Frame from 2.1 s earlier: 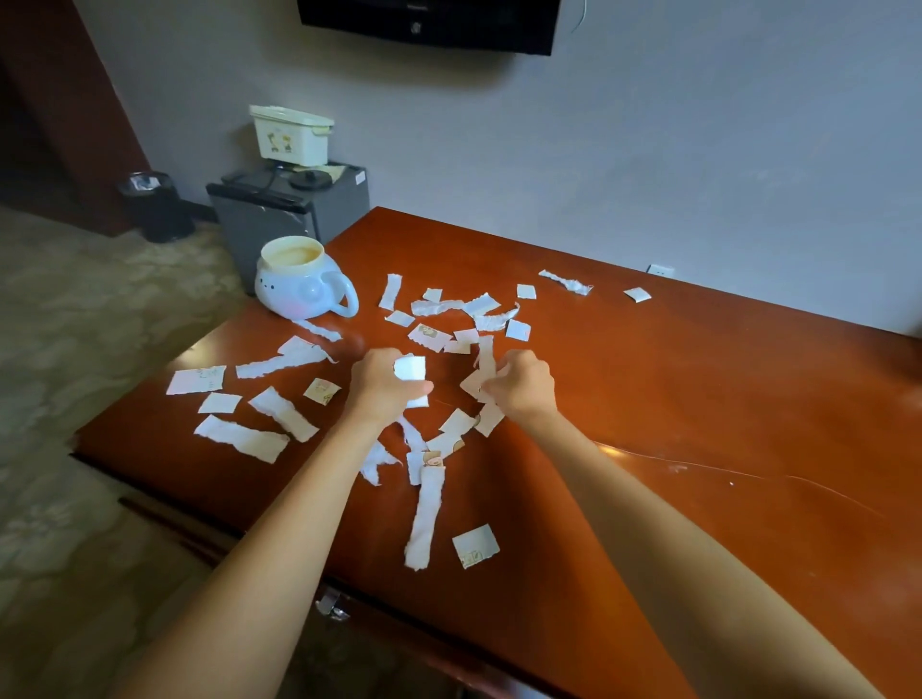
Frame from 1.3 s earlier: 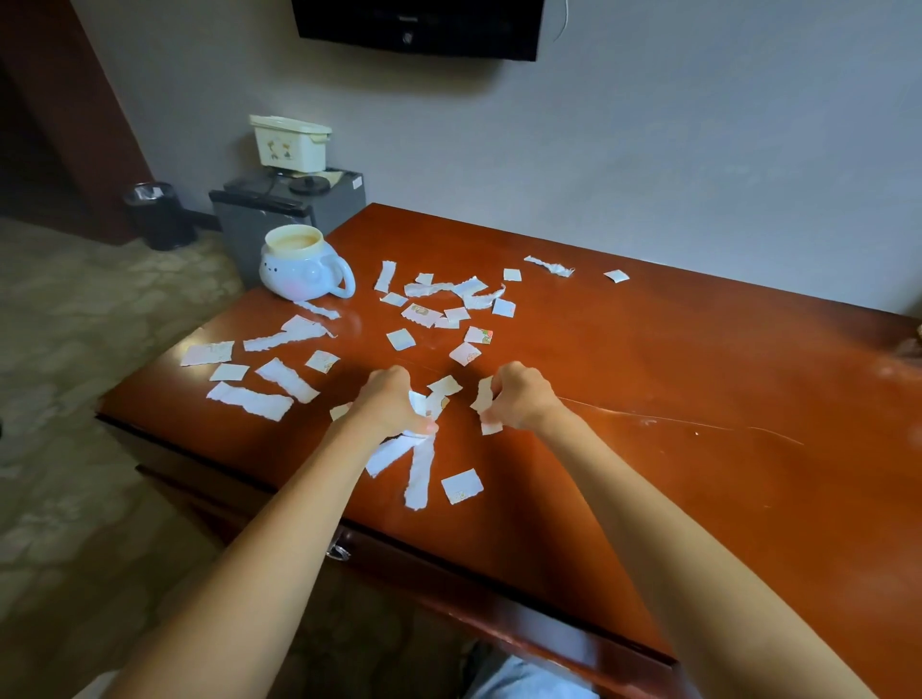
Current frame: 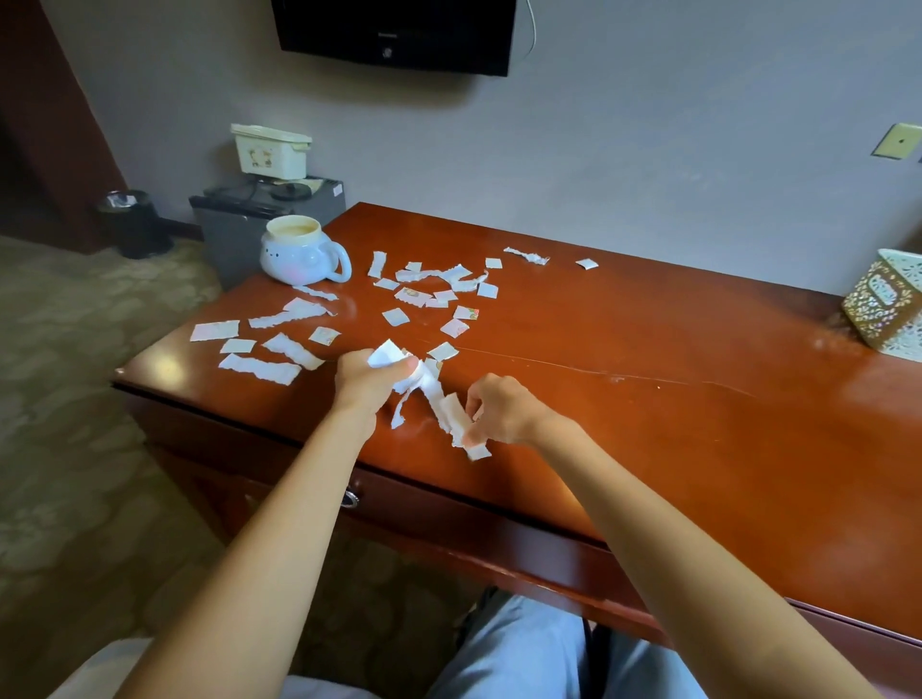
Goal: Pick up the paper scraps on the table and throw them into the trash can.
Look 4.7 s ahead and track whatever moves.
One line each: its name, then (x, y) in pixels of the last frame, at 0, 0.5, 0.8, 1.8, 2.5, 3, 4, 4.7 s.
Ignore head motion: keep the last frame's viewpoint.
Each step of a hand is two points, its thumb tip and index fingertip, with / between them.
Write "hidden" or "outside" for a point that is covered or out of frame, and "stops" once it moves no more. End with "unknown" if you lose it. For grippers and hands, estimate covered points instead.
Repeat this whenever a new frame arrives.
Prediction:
bunch of torn paper strips and squares: (405, 372) (581, 351) outside outside outside hidden hidden hidden
small bunch of white paper scraps: (461, 424) (652, 374) outside outside hidden hidden hidden hidden
left hand: (415, 356)/(397, 353) (594, 330)/(575, 329) outside outside outside outside (530, 368)/(535, 364) (246, 327)/(229, 316)
right hand: (462, 441)/(467, 425) (642, 385)/(652, 386) outside outside outside outside (613, 388)/(599, 388) (296, 328)/(306, 318)

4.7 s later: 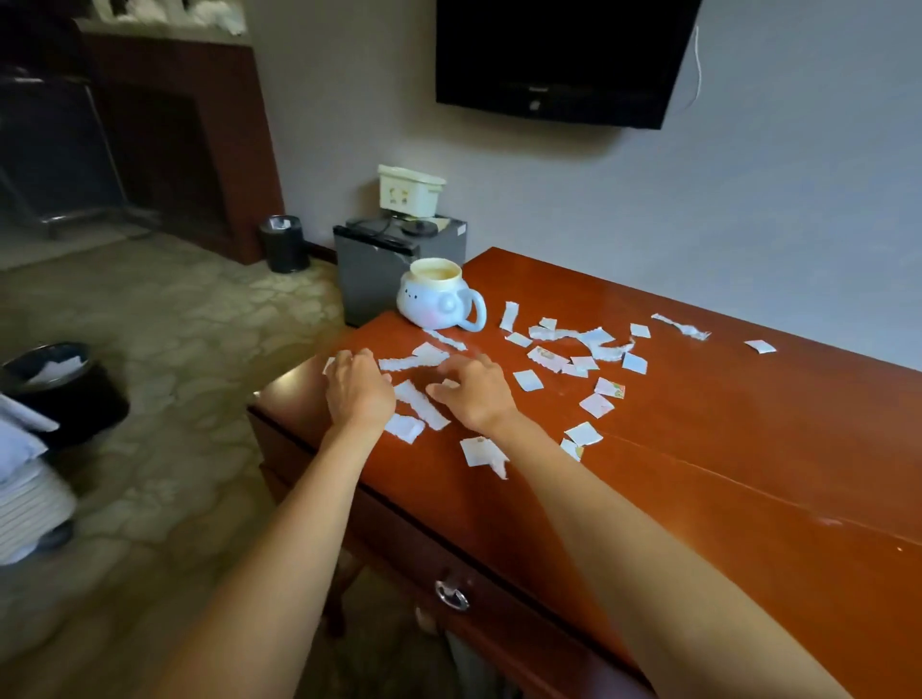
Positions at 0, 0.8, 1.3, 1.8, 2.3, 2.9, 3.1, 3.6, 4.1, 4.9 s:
bunch of paper scraps with a wide strip: (399, 425) (399, 425) (383, 382) (373, 385) (384, 416) (412, 412) (424, 407) (490, 414) (509, 454) (522, 449)
bunch of long torn paper strips: (418, 357) (427, 360) (435, 351) (445, 358) (448, 383) (434, 384) (474, 371) (545, 369) (585, 419) (569, 440)
left hand: (379, 371)/(364, 355) (362, 359)/(366, 367) (376, 353)/(384, 351) (381, 352)/(379, 346) (397, 427)/(368, 369) (415, 417)/(406, 396) (417, 405)/(411, 407) (494, 402)/(490, 388) (503, 455)/(482, 432) (515, 445)/(497, 439)
right hand: (428, 380)/(437, 368) (418, 350)/(436, 360) (430, 342)/(442, 337) (449, 350)/(458, 365) (418, 399)/(474, 361) (441, 398)/(451, 404) (476, 390)/(481, 389) (542, 386)/(545, 396) (580, 434)/(584, 443) (564, 457)/(571, 461)

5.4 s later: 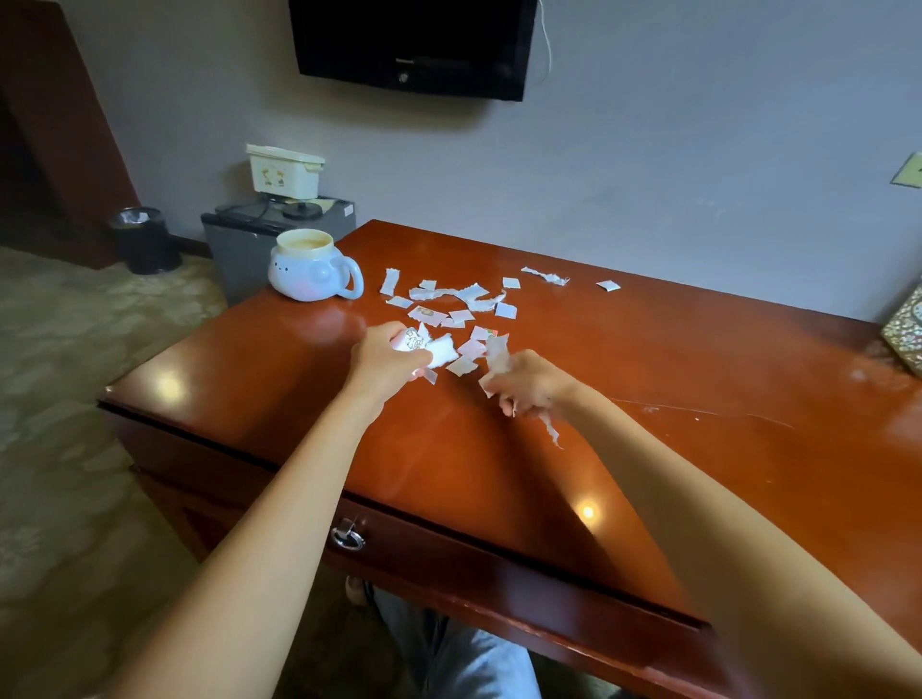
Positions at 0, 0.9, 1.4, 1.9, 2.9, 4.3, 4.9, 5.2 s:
bunch of paper scraps with a wide strip: (426, 349) outside outside outside hidden hidden hidden hidden
bunch of long torn paper strips: (498, 363) outside outside outside hidden hidden hidden hidden
left hand: (429, 352)/(423, 339) outside outside outside outside (536, 341)/(532, 340) (411, 337)/(393, 321) (423, 338)/(407, 330)
right hand: (486, 382)/(494, 397) outside outside outside outside (582, 351)/(568, 350) (436, 362)/(470, 322) (452, 355)/(471, 350)

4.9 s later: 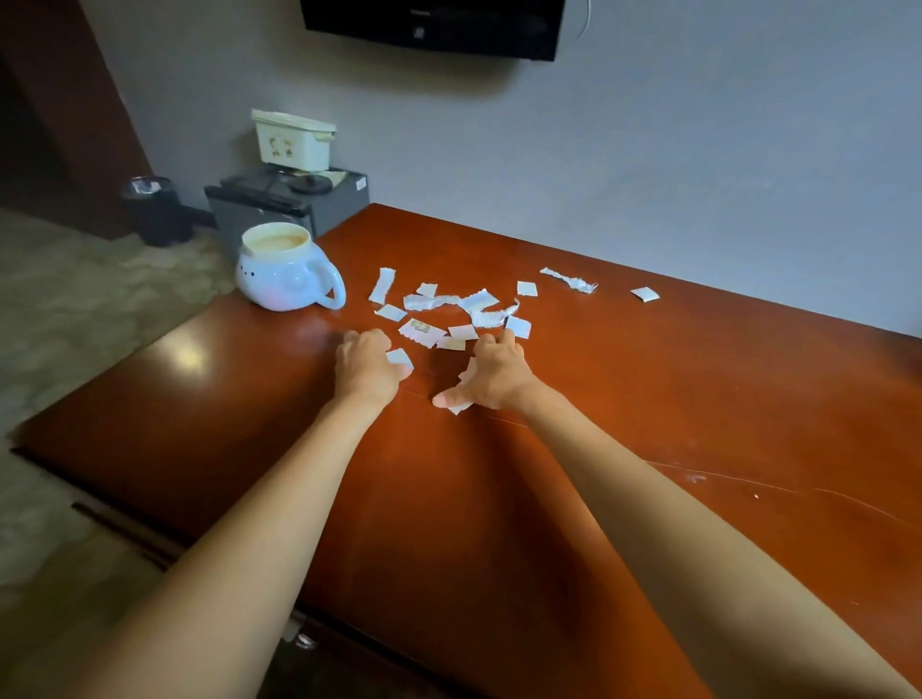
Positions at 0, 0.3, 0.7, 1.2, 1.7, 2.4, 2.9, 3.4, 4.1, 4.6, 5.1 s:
bunch of square paper scraps: (399, 362) (415, 364) (429, 335) (423, 329) (439, 324) (465, 339) (472, 341) (474, 337) (656, 347) outside hidden
bunch of printed square paper scraps: (467, 378) (473, 393) (491, 358) (492, 386) (489, 388) (508, 335) (499, 336) (495, 325) (722, 360) outside hidden
left hand: (402, 360)/(383, 338) (417, 361)/(400, 349) (435, 335)/(422, 330) (438, 341)/(396, 308) (441, 334)/(422, 324) (457, 356)/(433, 340) (477, 337)/(460, 339) (478, 341)/(453, 314) (653, 343)/(639, 330) outside outside
right hand: (430, 395)/(477, 341) (449, 387)/(474, 381) (501, 358)/(497, 366) (492, 401)/(504, 396) (489, 400)/(502, 397) (502, 343)/(513, 332) (494, 351)/(499, 338) (490, 334)/(489, 318) (696, 366)/(697, 377) outside unknown

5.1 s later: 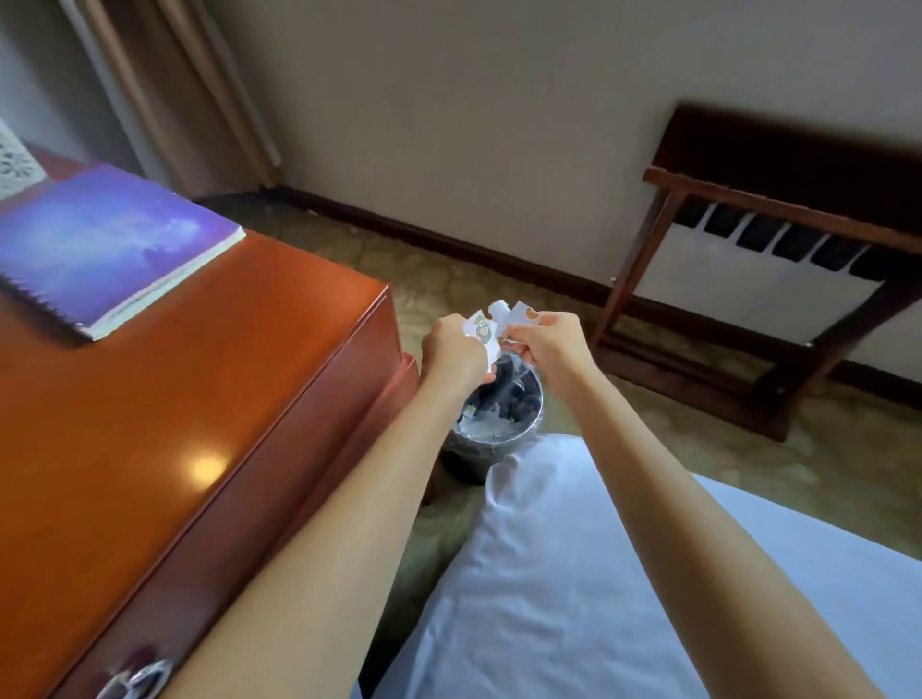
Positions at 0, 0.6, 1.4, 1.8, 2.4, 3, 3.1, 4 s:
bunch of square paper scraps: (481, 336) (478, 388) hidden hidden hidden hidden hidden hidden
bunch of printed square paper scraps: (513, 319) (509, 382) hidden hidden hidden hidden hidden hidden
left hand: (464, 351)/(481, 340) (473, 394)/(472, 389) (475, 379)/(470, 381) (468, 303)/(487, 303) outside unknown
right hand: (503, 333)/(507, 338) (511, 393)/(511, 384) (517, 389)/(506, 389) (507, 323)/(490, 330) outside unknown

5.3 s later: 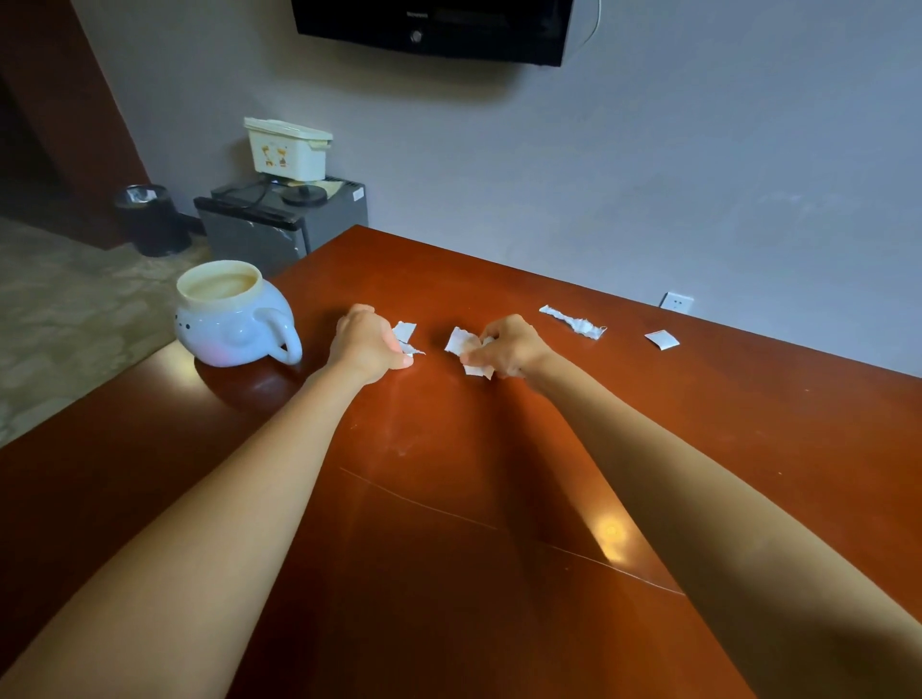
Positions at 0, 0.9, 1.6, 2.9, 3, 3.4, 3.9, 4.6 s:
bunch of crumpled white paper strips: (405, 347) (454, 330) (570, 342) hidden hidden outside outside hidden
small bunch of white paper squares: (470, 352) (525, 340) (620, 367) hidden hidden outside outside hidden
left hand: (407, 352)/(386, 336) (450, 323)/(448, 314) (561, 331)/(553, 315) unknown
right hand: (460, 354)/(468, 351) (516, 350)/(529, 331) (607, 358)/(608, 380) unknown

